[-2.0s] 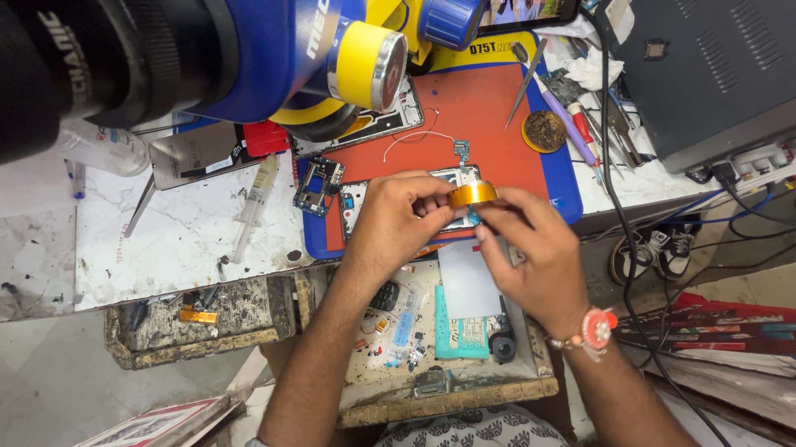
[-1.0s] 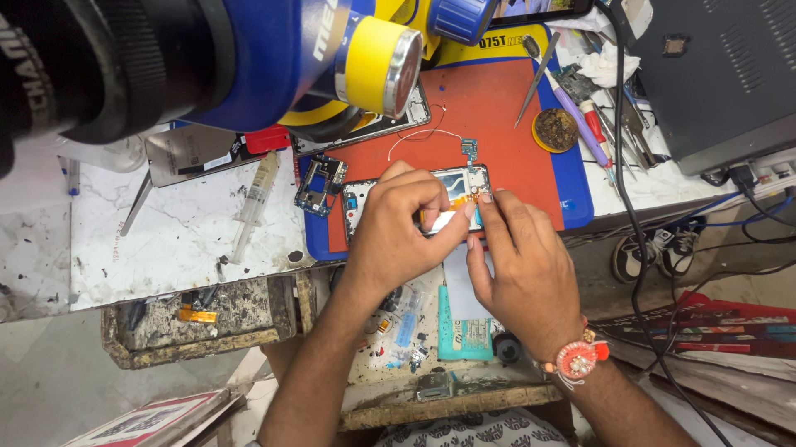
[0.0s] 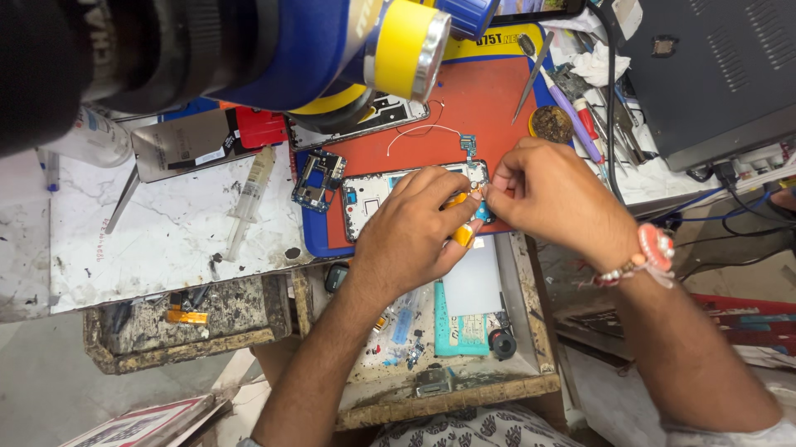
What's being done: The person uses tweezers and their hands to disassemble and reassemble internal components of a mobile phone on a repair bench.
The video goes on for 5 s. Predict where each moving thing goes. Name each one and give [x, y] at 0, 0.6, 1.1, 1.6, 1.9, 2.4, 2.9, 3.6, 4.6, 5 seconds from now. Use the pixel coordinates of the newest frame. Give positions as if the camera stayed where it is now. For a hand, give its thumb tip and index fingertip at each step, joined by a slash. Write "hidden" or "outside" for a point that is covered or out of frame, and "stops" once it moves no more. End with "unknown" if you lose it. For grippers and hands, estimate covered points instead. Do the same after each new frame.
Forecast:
small circuit board with white wire: [468, 143] [468, 143] [468, 143] [469, 142] [465, 145] [522, 116] [513, 122] [542, 125] [492, 179] [481, 180]
left hand: [470, 229]/[478, 196] [469, 230]/[470, 201] [476, 238]/[472, 203] [467, 239]/[477, 196] [472, 237]/[475, 196] [472, 240]/[473, 202] [480, 241]/[474, 203] stops
right hand: [493, 194]/[507, 191] [496, 194]/[509, 192] [492, 188]/[506, 186] [473, 153]/[474, 133] [471, 158]/[474, 135] [527, 117]/[526, 96] [510, 138]/[516, 104] [569, 115]/[545, 116] [503, 190]/[508, 179] [489, 206]/[489, 189]

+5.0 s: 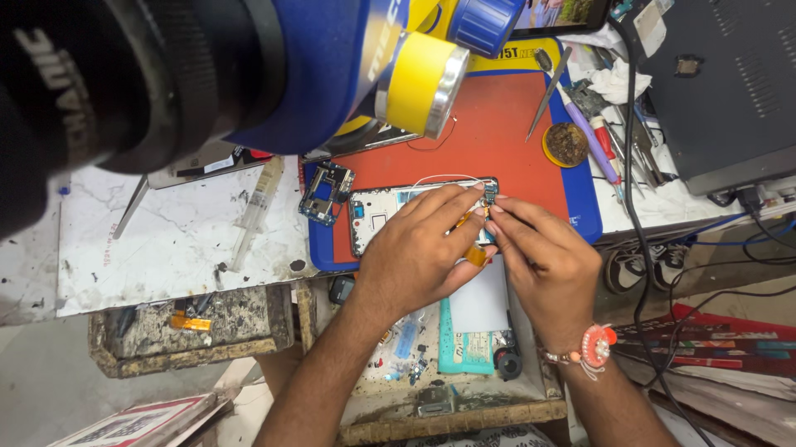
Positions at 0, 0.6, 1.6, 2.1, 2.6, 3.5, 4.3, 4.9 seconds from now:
right hand: [497, 222]/[497, 205] [500, 213]/[504, 196] [492, 225]/[497, 210] [507, 207]/[502, 185] [497, 196]/[487, 176] [493, 190]/[452, 171] [482, 192]/[473, 184] [487, 196]/[468, 186]

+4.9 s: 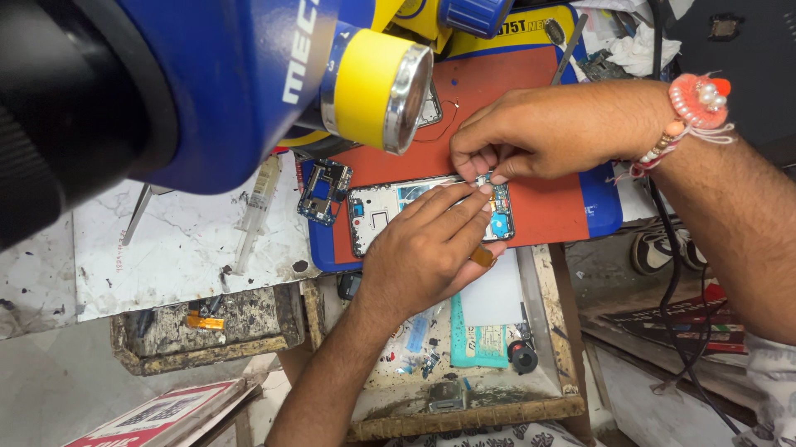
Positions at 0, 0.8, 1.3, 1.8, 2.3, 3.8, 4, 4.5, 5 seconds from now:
right hand: [497, 189]/[475, 180] [492, 186]/[472, 175] [498, 192]/[477, 182] [530, 233]/[501, 210] [532, 243]/[501, 209] [538, 255]/[505, 218] [541, 255]/[505, 210] [536, 256]/[509, 220] [534, 254]/[501, 215]

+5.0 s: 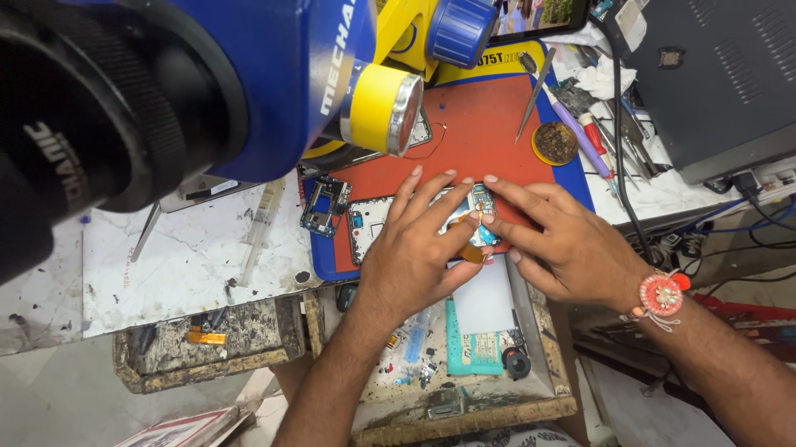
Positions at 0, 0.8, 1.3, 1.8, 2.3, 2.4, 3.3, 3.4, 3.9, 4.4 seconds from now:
orange flex ribbon cable: [471, 253] [471, 245] [466, 231] stops
left hand: [475, 263]/[472, 226] [492, 271]/[483, 213] [464, 196]/[461, 185] [449, 211]/[472, 190] [437, 260]/[444, 204] [454, 278]/[467, 243] [498, 269]/[472, 236] [496, 270]/[470, 235] [485, 267]/[462, 245] [358, 251]/[336, 234]
right hand: [518, 256]/[485, 221] [519, 258]/[495, 223] [518, 260]/[498, 225] [523, 262]/[497, 230] [505, 251]/[491, 205] [503, 250]/[489, 213] [508, 242]/[487, 200] [509, 244]/[487, 199] [494, 266]/[483, 205] [475, 208]/[468, 183]

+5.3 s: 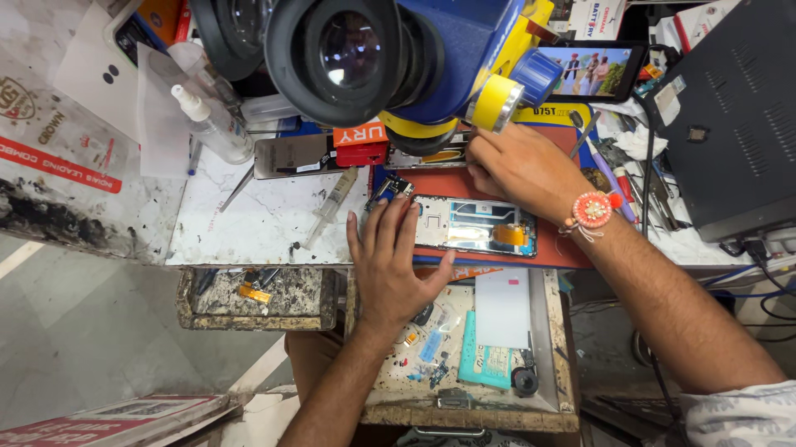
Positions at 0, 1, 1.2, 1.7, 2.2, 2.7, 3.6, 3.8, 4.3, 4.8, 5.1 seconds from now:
grey and black phone frame with camera: [435, 154] [513, 170] [539, 210] [464, 343] [464, 336] [473, 346] [456, 340] [457, 340] [477, 351] [467, 344] [497, 362]
left hand: [449, 254]/[413, 208] [436, 250]/[416, 204] [441, 261]/[417, 209] [477, 338]/[471, 282] [473, 332]/[468, 278] [473, 339]/[483, 293] [476, 348]/[474, 286] [470, 360]/[475, 284] [479, 375]/[496, 308] [474, 361]/[492, 338] [494, 365]/[499, 351]
right hand: [477, 175]/[480, 161] [569, 196]/[555, 173] [589, 238]/[581, 221] [496, 372]/[486, 350] [486, 359]/[484, 343] [494, 362]/[487, 347] [500, 376]/[569, 312] [500, 373]/[562, 315] [483, 375]/[472, 353] [486, 379]/[495, 349] [531, 398]/[529, 351]

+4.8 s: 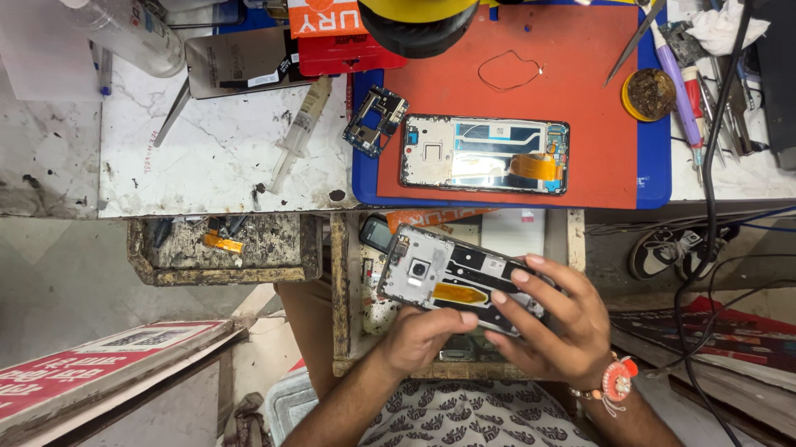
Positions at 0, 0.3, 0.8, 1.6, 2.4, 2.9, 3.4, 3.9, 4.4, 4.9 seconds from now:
grey and black phone frame with camera: [460, 281] [492, 302] [486, 313] [487, 321] [482, 311] [503, 244] [518, 260] [520, 269] [516, 272] [507, 282]
perforated steel tweezers: hidden hidden hidden hidden hidden outside [689, 262] [647, 322] [654, 334] [637, 303]
left hand: [470, 313]/[492, 285] [494, 318]/[499, 299] [490, 320]/[501, 310] [492, 324]/[507, 304] [486, 313]/[471, 220] [512, 243]/[487, 136] [520, 263]/[488, 142] [519, 251]/[502, 158] [524, 244]/[508, 171] [531, 251]/[504, 188]
right hand: [483, 331]/[496, 300] [538, 360]/[537, 306] [532, 335]/[524, 310] [546, 292]/[556, 278] [718, 111]/[738, 107] [778, 57]/outside [650, 257]/[678, 241] [577, 276]/[628, 267] [588, 287]/[643, 281] [584, 252]/[618, 251]

